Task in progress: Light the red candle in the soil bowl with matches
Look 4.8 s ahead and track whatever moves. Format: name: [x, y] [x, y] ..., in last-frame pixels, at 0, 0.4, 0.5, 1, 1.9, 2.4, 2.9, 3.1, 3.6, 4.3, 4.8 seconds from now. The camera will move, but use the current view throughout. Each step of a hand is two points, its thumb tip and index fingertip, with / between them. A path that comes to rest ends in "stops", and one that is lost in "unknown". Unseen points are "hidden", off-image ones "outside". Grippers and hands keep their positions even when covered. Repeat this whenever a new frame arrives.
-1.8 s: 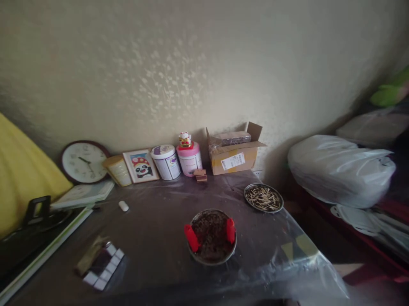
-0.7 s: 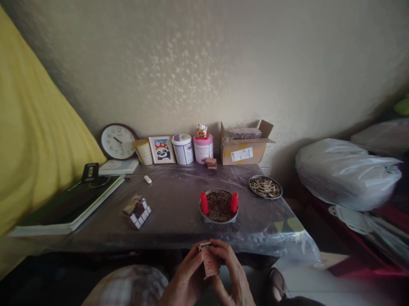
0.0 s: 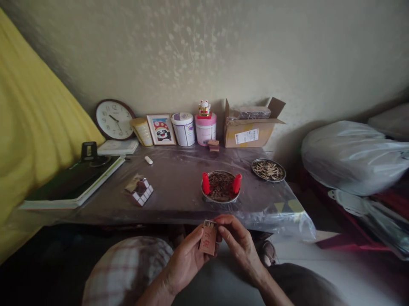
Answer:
brown matchbox with red lettering: [208, 238] [213, 245] [213, 244] [208, 252] [209, 255] [208, 253] [204, 240] [203, 240] [204, 238] [205, 236] [210, 233]
left hand: [202, 229]/[213, 225] [207, 234]/[218, 231] [208, 234]/[218, 230] [207, 235]/[218, 234] [213, 239]/[220, 235] [214, 239]/[217, 230] [205, 231]/[210, 221] [202, 230]/[208, 221] [203, 227]/[205, 217] [200, 225]/[204, 214] [207, 228]/[210, 221]
right hand: [221, 229]/[217, 224] [222, 226]/[222, 227] [223, 225]/[222, 228] [218, 239]/[212, 240] [218, 242]/[215, 247] [221, 242]/[219, 245] [223, 229]/[221, 231] [221, 232]/[218, 229] [222, 232]/[218, 225] [207, 256]/[211, 223] [215, 245]/[215, 227]

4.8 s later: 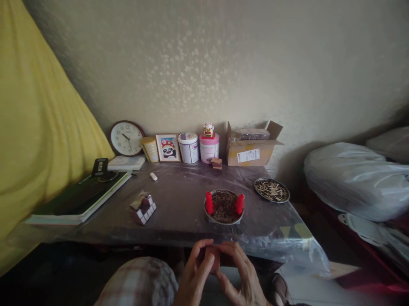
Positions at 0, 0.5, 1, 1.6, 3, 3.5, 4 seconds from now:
brown matchbox with red lettering: [213, 258] [218, 256] [216, 254] [216, 250] [227, 231] [226, 230] [217, 228]
wooden matchstick: hidden hidden [226, 246] [225, 249] [254, 228] [264, 218] [265, 211]
left hand: [210, 252]/[213, 244] [217, 262]/[217, 250] [213, 256]/[217, 245] [213, 252]/[216, 244] [228, 231]/[229, 227] [220, 229]/[226, 225] [213, 228]/[216, 225]
right hand: [218, 273]/[217, 251] [228, 263]/[225, 247] [235, 248]/[230, 245] [232, 253]/[229, 251] [262, 245]/[259, 242] [272, 226]/[268, 225] [274, 216]/[268, 213]

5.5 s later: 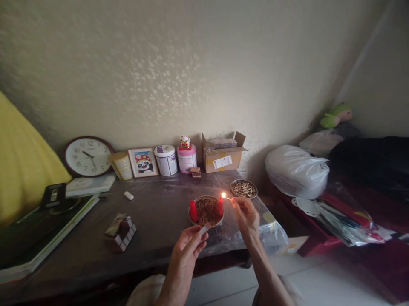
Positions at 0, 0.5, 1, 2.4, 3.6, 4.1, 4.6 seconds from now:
wooden matchstick: [228, 199] [225, 199] [225, 198] [266, 194] [247, 211] [253, 197] [242, 183]
right hand: [234, 201]/[232, 202] [231, 201]/[230, 202] [231, 201]/[229, 201] [272, 198]/[273, 201] [253, 211]/[256, 214] [257, 197]/[256, 198] [245, 182]/[245, 183]

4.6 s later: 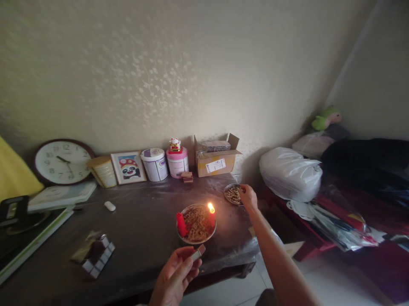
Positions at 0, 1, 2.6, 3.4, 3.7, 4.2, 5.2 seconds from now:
brown matchbox with red lettering: [196, 253] [186, 299] hidden hidden [180, 283] [180, 286] [184, 285]
left hand: [190, 255]/[193, 251] [186, 302]/[186, 285] unknown
right hand: [239, 187]/[240, 189] outside/[189, 294] unknown

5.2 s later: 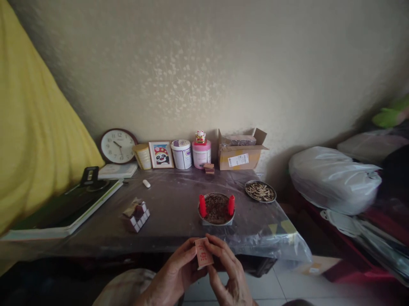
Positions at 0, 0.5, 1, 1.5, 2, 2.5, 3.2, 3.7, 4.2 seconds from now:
brown matchbox with red lettering: [203, 253] [206, 252] [206, 259] [208, 267] [205, 277] [204, 278] [202, 278] [202, 273] [202, 271]
left hand: [195, 248]/[204, 241] [198, 249]/[206, 234] [200, 252]/[209, 237] [203, 257]/[213, 245] [204, 263]/[216, 260] [204, 264]/[214, 251] [202, 262]/[214, 254] [199, 260]/[210, 251] [199, 257]/[209, 247]
right hand: [213, 266]/[209, 245] [211, 264]/[206, 243] [216, 248]/[213, 243] [217, 247]/[215, 251] [217, 264]/[214, 271] [221, 262]/[219, 268] [218, 266]/[210, 271] [217, 258]/[215, 264] [217, 255]/[215, 262]

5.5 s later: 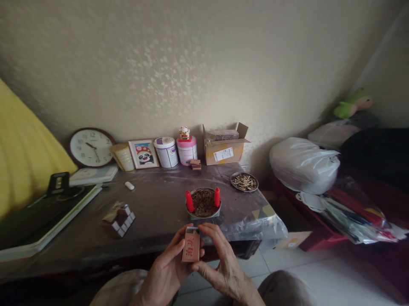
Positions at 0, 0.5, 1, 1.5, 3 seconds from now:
left hand: [186, 241]/[190, 228] [187, 239]/[192, 234] [186, 238]/[194, 232] [196, 252]/[198, 235] [192, 246]/[192, 234]
right hand: [193, 271]/[199, 229] [195, 265]/[199, 234] [200, 258]/[201, 235] [205, 249]/[205, 230] [210, 241]/[206, 241]

